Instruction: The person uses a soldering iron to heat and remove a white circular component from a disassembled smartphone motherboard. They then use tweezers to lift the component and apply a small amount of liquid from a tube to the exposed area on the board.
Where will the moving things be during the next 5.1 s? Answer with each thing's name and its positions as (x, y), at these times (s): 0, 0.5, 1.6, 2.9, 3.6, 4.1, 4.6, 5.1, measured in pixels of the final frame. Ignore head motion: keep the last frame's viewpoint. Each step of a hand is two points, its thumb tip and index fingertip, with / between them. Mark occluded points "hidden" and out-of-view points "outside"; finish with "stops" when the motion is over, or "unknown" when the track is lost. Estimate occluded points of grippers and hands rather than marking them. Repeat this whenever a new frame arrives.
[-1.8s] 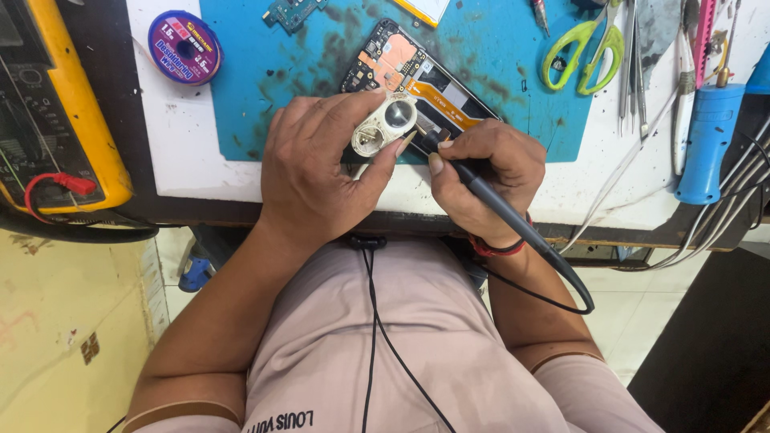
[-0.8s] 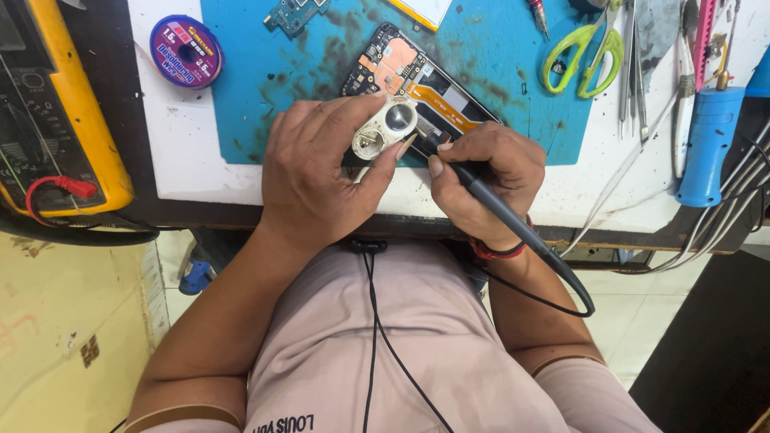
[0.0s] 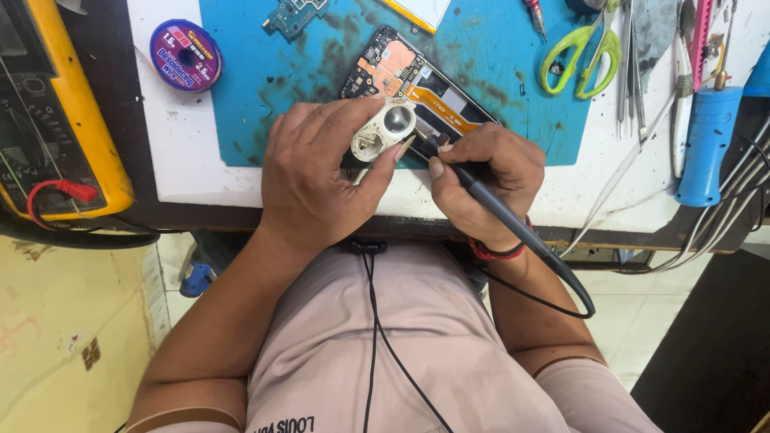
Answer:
white magnifying loupe: (384, 131) (320, 109) (327, 134) (387, 119) stops
dark gray soldering iron: (485, 196) (479, 141) (486, 147) (518, 148) (540, 154) (534, 159) (530, 160) (526, 162)
disassembled smartphone: (423, 109) (427, 104) (402, 141) (350, 111) stops
left hand: (398, 148)/(380, 98) (344, 129)/(308, 84) (350, 151)/(319, 114) (395, 138)/(380, 92) (396, 136)/(381, 90) (394, 137)/(379, 101) stops
right hand: (439, 161)/(454, 154) (407, 160)/(475, 82) (422, 166)/(466, 84) (501, 134)/(522, 85) (492, 114)/(489, 117) (480, 118)/(479, 121) (472, 118)/(473, 122) (464, 117)/(471, 123)

